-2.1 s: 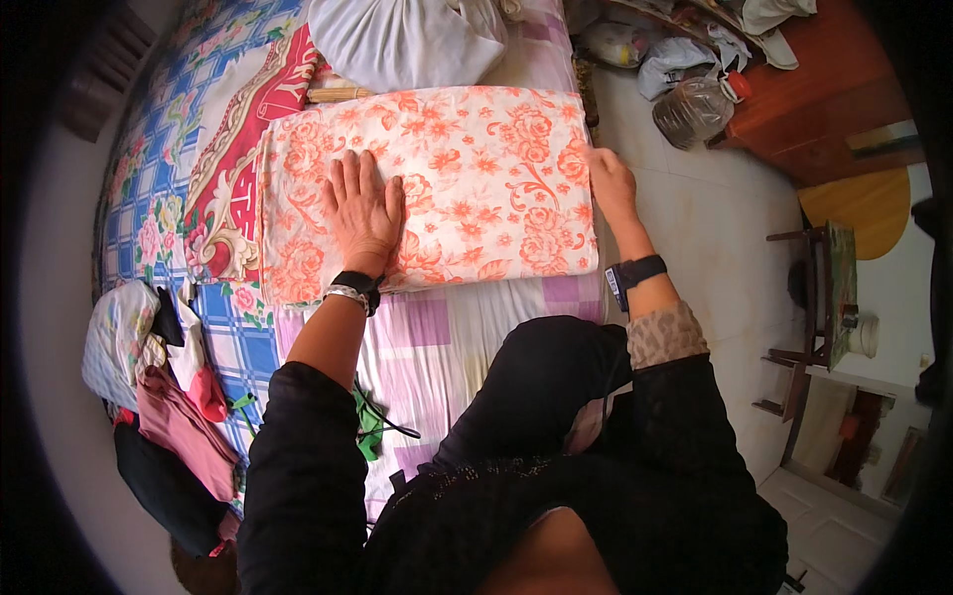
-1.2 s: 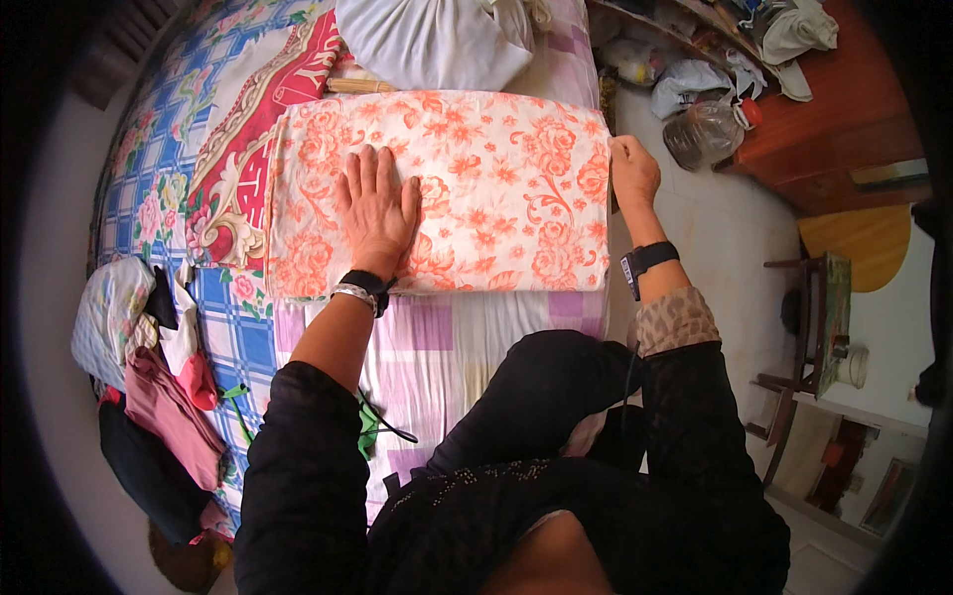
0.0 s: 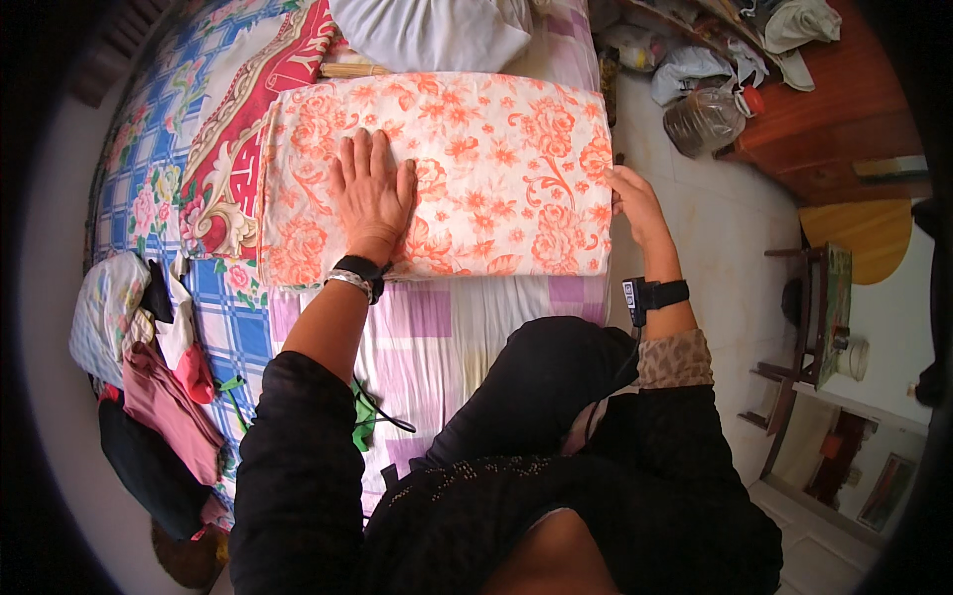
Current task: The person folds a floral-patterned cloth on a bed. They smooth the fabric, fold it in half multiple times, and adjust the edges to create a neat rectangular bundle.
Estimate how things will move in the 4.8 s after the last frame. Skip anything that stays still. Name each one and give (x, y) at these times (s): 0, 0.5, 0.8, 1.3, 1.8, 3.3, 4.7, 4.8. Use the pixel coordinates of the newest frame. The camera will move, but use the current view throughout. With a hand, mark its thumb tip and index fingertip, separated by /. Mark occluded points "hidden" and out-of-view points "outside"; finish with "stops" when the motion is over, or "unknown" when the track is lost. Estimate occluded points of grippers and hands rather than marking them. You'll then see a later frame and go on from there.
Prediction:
right hand: (607, 169)/(597, 176) (602, 173)/(598, 177) (607, 216)/(603, 224) (608, 222)/(602, 237) (606, 266)/(605, 267) (571, 188)/(583, 154) (555, 205)/(574, 169) (556, 205)/(573, 169)

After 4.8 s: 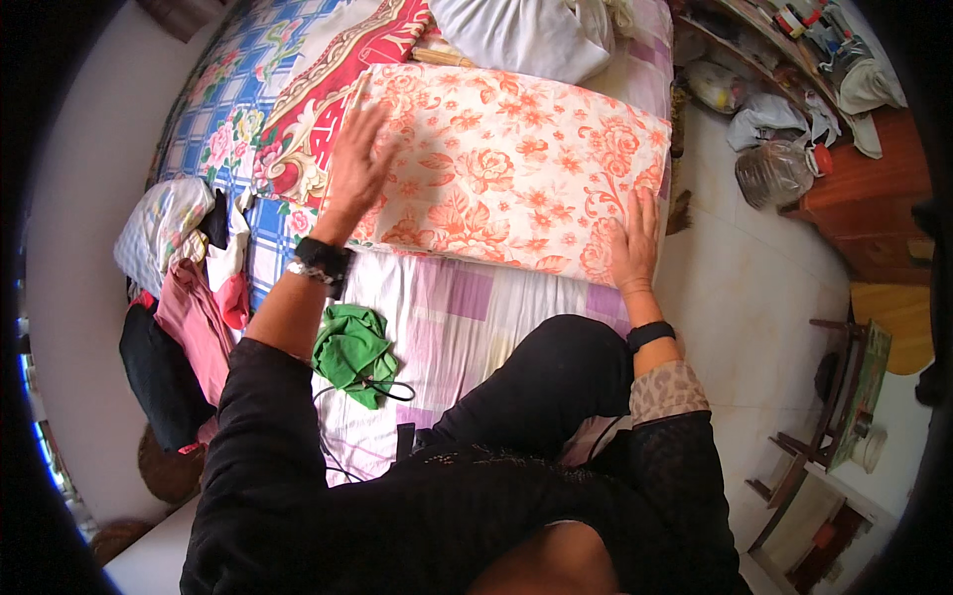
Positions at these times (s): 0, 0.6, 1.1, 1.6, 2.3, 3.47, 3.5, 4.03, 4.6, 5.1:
left hand: (395, 142)/(384, 107) (347, 164)/(346, 148) (343, 155)/(340, 165) (348, 153)/(349, 174) stops
right hand: (611, 221)/(633, 190) (616, 223)/(636, 192) (614, 219)/(633, 189) (645, 215)/(650, 194) (646, 282)/(645, 283) (652, 283)/(646, 288) (652, 283)/(647, 288) (653, 285)/(638, 298) (666, 198)/(655, 202) (665, 261)/(674, 254)

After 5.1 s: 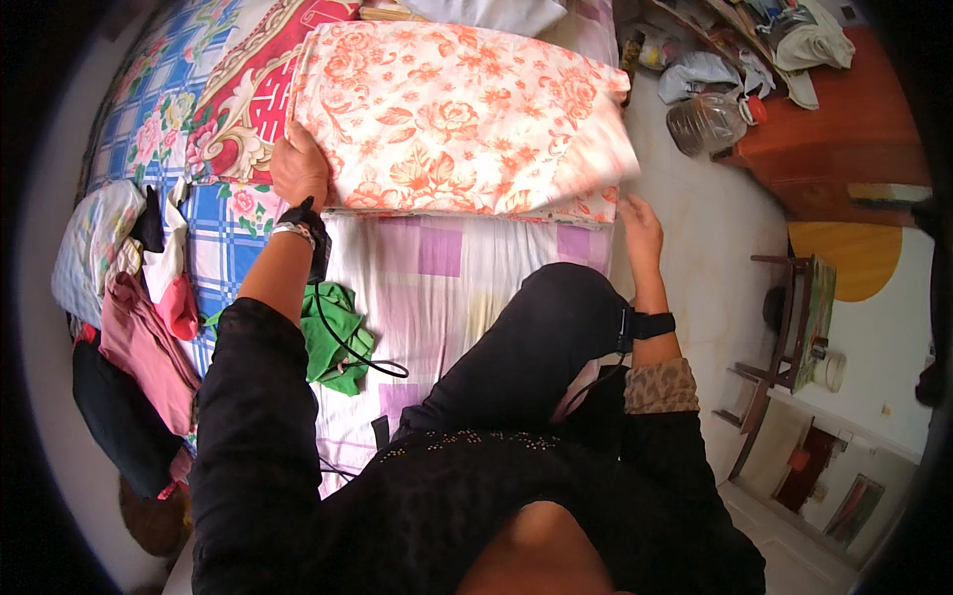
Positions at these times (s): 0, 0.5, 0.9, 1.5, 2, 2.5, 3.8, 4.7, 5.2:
right hand: (622, 203)/(628, 196) (621, 205)/(616, 220) (617, 202)/(610, 205) (492, 101)/(505, 67) (617, 195)/(614, 198) (611, 184)/(612, 185) (604, 173)/(608, 178) (612, 131)/(608, 135) (619, 146)/(621, 155)

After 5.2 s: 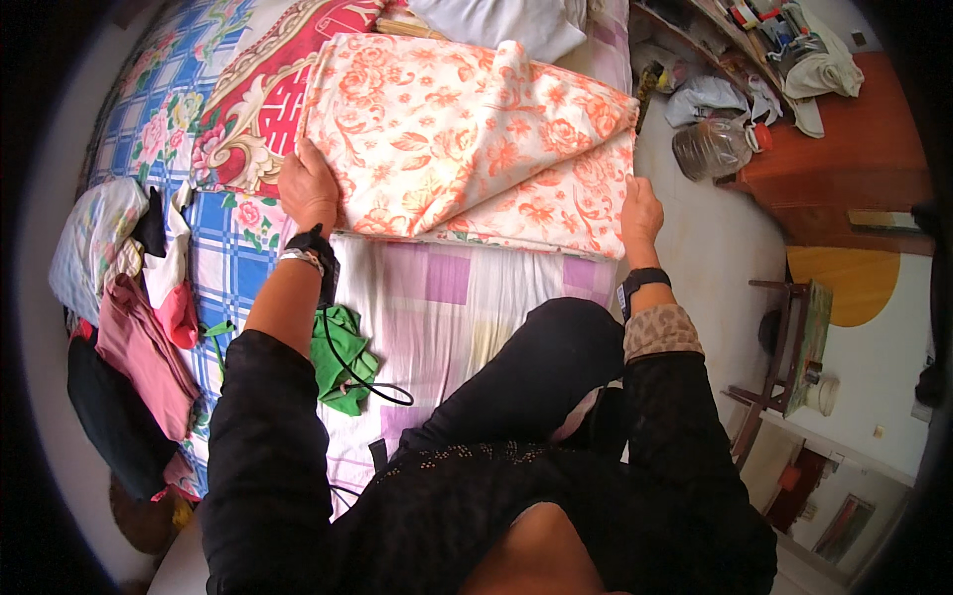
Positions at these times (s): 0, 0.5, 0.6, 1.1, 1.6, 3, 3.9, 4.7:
right hand: (629, 177)/(630, 185) (637, 215)/(632, 224) (633, 218)/(634, 224) (651, 207)/(649, 212) (626, 208)/(629, 214) (622, 194)/(627, 197) (633, 187)/(630, 188) (636, 154)/(633, 166)

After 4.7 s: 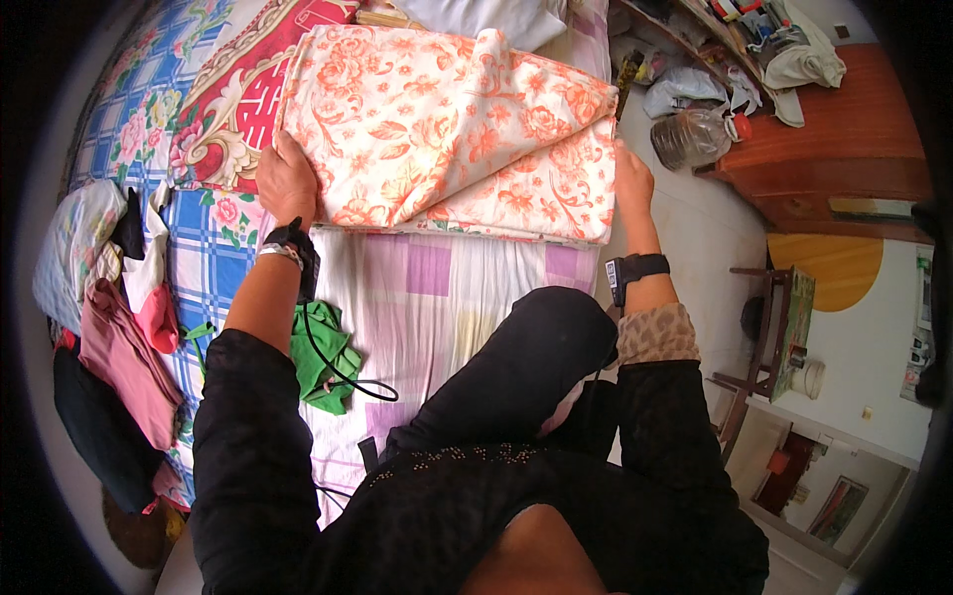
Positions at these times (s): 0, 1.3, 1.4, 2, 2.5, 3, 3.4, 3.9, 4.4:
right hand: (615, 142)/(613, 154) (603, 207)/(607, 213) (603, 215)/(608, 218) (625, 228)/(619, 236) (606, 236)/(605, 244) (600, 233)/(603, 239) (602, 211)/(602, 216) (541, 204)/(536, 201) (618, 190)/(618, 186)

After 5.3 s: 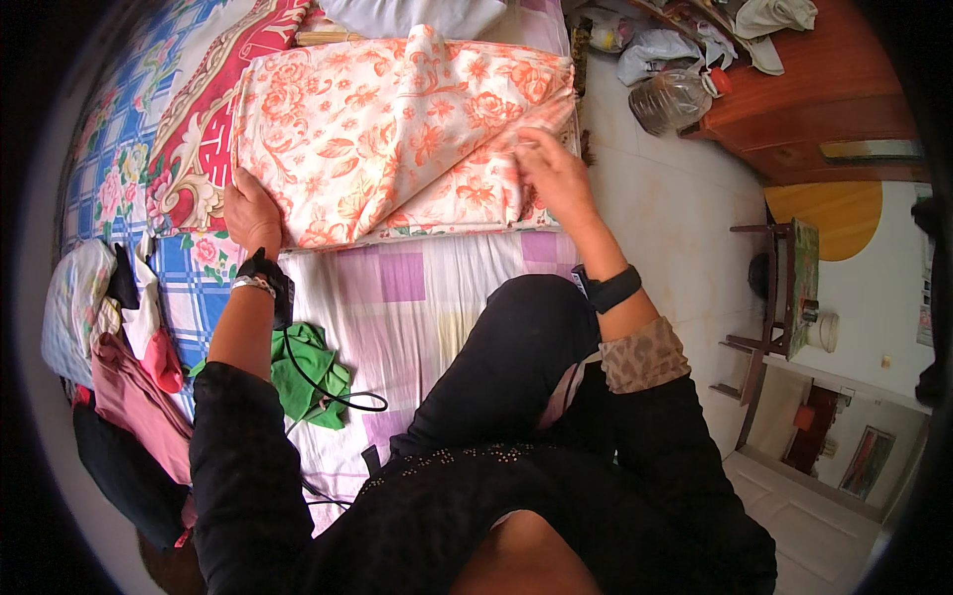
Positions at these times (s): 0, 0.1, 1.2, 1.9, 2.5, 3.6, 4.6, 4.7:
right hand: (518, 155)/(519, 140) (537, 155)/(537, 145) (573, 188)/(570, 186) (563, 185)/(562, 177) (575, 166)/(581, 159) (568, 140)/(574, 145) (587, 148)/(582, 151) (586, 145)/(582, 148)

